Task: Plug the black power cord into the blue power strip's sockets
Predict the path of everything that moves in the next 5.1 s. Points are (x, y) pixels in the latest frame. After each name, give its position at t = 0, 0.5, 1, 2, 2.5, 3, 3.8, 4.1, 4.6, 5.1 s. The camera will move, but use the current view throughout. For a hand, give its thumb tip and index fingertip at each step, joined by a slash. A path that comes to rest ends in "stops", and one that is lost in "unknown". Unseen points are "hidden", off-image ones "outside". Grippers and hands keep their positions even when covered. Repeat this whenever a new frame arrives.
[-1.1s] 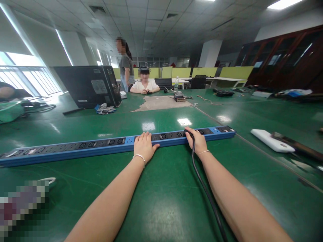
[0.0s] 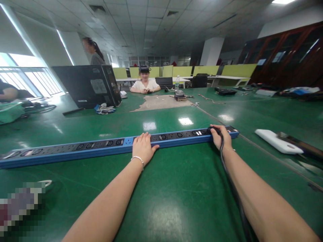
black power cord with plug: (227, 173) (239, 171) (237, 177) (229, 177) (229, 176) (213, 175) (209, 177) (187, 177) (160, 176) (168, 173)
right hand: (211, 130)/(211, 126) (221, 126)/(222, 125) (220, 127)/(221, 125) (209, 130)/(208, 125) (211, 130)/(211, 127) (190, 129)/(188, 126) (193, 127)/(190, 123) (162, 132)/(160, 130) (151, 134)/(147, 130) (156, 131)/(154, 128)

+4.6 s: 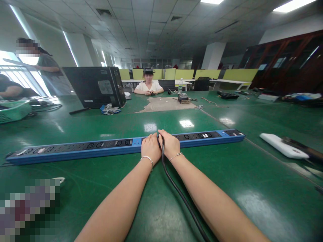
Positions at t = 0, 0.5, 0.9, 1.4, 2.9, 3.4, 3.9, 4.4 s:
black power cord with plug: (169, 177) (176, 174) (178, 175) (168, 175) (163, 174) (135, 179) (134, 181) (134, 183)
left hand: (158, 140)/(157, 134) (163, 144)/(158, 132) (163, 145)/(159, 133) (159, 142)/(159, 133) (163, 137)/(164, 130) (135, 137)/(135, 131) (136, 140)/(137, 134) (139, 143)/(139, 137)
right hand: (159, 136)/(156, 131) (164, 133)/(162, 130) (165, 132)/(162, 130) (160, 135)/(158, 132) (170, 146)/(166, 135) (170, 147)/(164, 137) stops

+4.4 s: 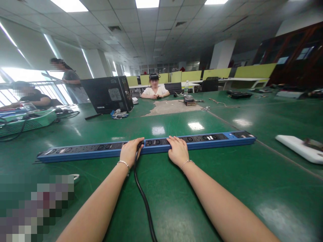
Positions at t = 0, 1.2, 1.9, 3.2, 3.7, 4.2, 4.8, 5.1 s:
black power cord with plug: (138, 183) (110, 190) (112, 193) (133, 188) (132, 179) (154, 178) (162, 178) (162, 178)
left hand: (142, 145)/(143, 139) (117, 146)/(117, 140) (117, 146)/(117, 140) (141, 145)/(144, 138) (137, 141)/(138, 134) (162, 140)/(163, 133) (165, 140)/(169, 136) (163, 144)/(164, 137)

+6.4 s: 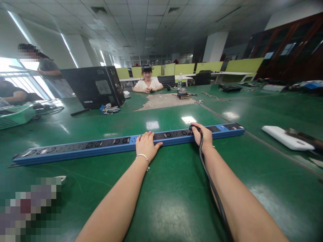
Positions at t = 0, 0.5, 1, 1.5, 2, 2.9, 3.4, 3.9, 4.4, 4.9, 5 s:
black power cord with plug: (207, 173) (206, 176) (228, 173) (237, 172) (236, 174) (247, 173) (251, 168) (245, 169) (239, 169) (217, 172) (214, 172)
right hand: (194, 128)/(191, 125) (193, 132)/(190, 127) (221, 121)/(219, 116) (219, 124)/(216, 121) (218, 128)/(215, 124) (227, 125)/(224, 122) (233, 123)/(230, 119) unknown

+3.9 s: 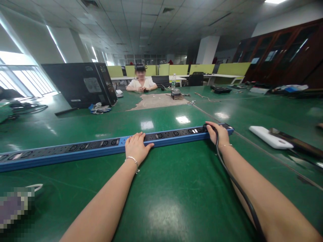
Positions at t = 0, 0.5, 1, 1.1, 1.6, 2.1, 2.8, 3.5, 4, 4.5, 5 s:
black power cord with plug: (233, 168) (227, 169) (207, 172) (204, 172) (205, 171) (177, 174) (170, 175) (157, 176) (151, 171) stops
left hand: (152, 143)/(146, 134) (152, 143)/(146, 134) (152, 143)/(146, 134) (152, 143)/(146, 134) (152, 143)/(146, 134) (152, 143)/(146, 134) (153, 143)/(146, 134) (148, 143)/(146, 134) (147, 138)/(147, 129) (150, 142)/(152, 129) (154, 137)/(154, 133)

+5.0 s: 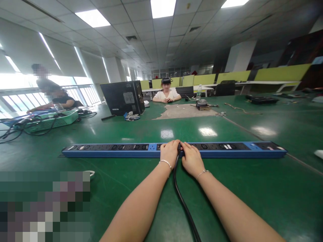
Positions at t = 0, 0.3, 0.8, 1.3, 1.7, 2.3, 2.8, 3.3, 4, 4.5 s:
black power cord with plug: (176, 184) (174, 178) (144, 186) (146, 184) (147, 182) (146, 182) (148, 187) (124, 188) (122, 191) (141, 189)
left hand: (180, 148)/(181, 144) (170, 136)/(168, 131) (151, 145)/(152, 140) (155, 147)/(154, 141) (156, 147)/(157, 142) (155, 149)/(154, 143) (154, 147)/(154, 142) (129, 143)/(129, 138) (129, 147)/(129, 142) (153, 145)/(152, 140)

